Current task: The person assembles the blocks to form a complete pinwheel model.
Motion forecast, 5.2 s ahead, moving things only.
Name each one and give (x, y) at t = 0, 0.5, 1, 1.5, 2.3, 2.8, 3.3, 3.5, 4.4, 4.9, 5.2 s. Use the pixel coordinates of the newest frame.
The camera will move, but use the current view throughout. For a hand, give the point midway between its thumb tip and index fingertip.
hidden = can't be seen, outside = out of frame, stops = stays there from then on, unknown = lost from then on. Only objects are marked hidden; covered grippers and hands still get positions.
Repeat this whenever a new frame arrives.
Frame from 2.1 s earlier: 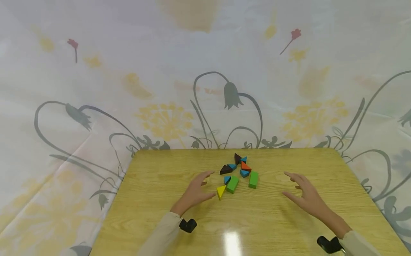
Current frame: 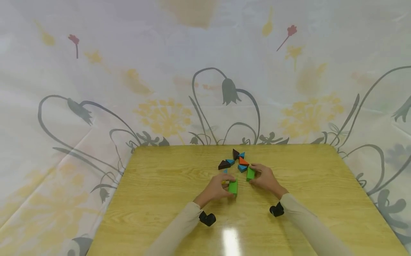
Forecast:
green rectangular block: (233, 188) (233, 207) (236, 224) (238, 235) stops
green rectangular block: (250, 174) (251, 173) (250, 174) (251, 174) (252, 175) (253, 176) (250, 180) (249, 182) (245, 193) (242, 200) (241, 204)
left hand: (237, 188) (237, 206) (241, 222) (243, 233) (242, 232) stops
right hand: (250, 173) (250, 173) (250, 173) (251, 173) (252, 174) (253, 175) (250, 179) (249, 180) (244, 191) (241, 198) (240, 202)

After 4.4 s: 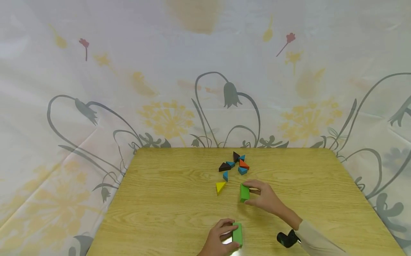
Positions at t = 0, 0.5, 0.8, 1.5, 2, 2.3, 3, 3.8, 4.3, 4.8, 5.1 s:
green rectangular block: (245, 193) (241, 200) (241, 205) (237, 213) stops
right hand: (244, 192) (241, 199) (239, 203) (236, 211) (236, 214) (236, 214) (237, 210) (248, 181) (247, 172) (243, 172) (242, 171)

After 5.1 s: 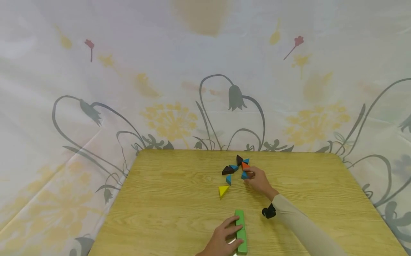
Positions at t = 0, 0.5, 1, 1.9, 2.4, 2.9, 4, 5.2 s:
small blue triangular block: (245, 176) (244, 176) (245, 177) (244, 181) (242, 187) (241, 194) (238, 205) (238, 207)
right hand: (245, 174) (245, 175) (245, 175) (244, 179) (242, 185) (241, 191) (238, 202) (238, 204)

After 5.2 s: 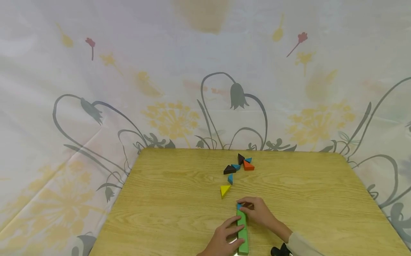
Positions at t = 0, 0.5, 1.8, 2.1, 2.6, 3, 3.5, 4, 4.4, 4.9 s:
right hand: (239, 204) (240, 204) (247, 186) (248, 181) (249, 169) (247, 165) (247, 164) (250, 166) (252, 168) (252, 172)

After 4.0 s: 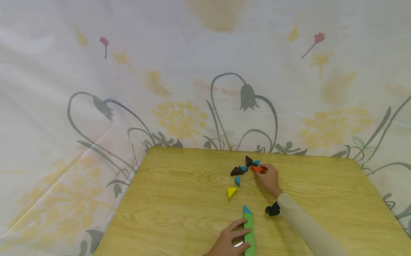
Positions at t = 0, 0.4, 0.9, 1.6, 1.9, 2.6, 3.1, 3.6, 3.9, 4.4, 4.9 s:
red-orange triangular block: (258, 169) (258, 172) (257, 176) (256, 185) (255, 189) (254, 198) (253, 205) (253, 206) stops
right hand: (258, 168) (260, 171) (259, 175) (258, 184) (257, 188) unknown

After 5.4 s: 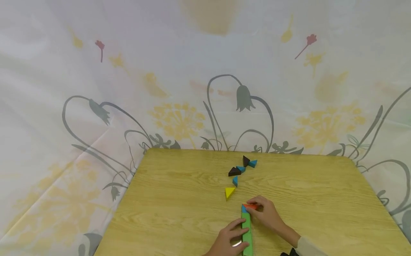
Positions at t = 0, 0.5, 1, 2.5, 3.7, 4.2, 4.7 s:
small blue triangular block: (236, 181) (236, 181) (236, 181) (236, 178) (244, 188) (245, 192) (246, 197)
right hand: (247, 204) (249, 190) (242, 181) (236, 178) (245, 185) (246, 190) (247, 195)

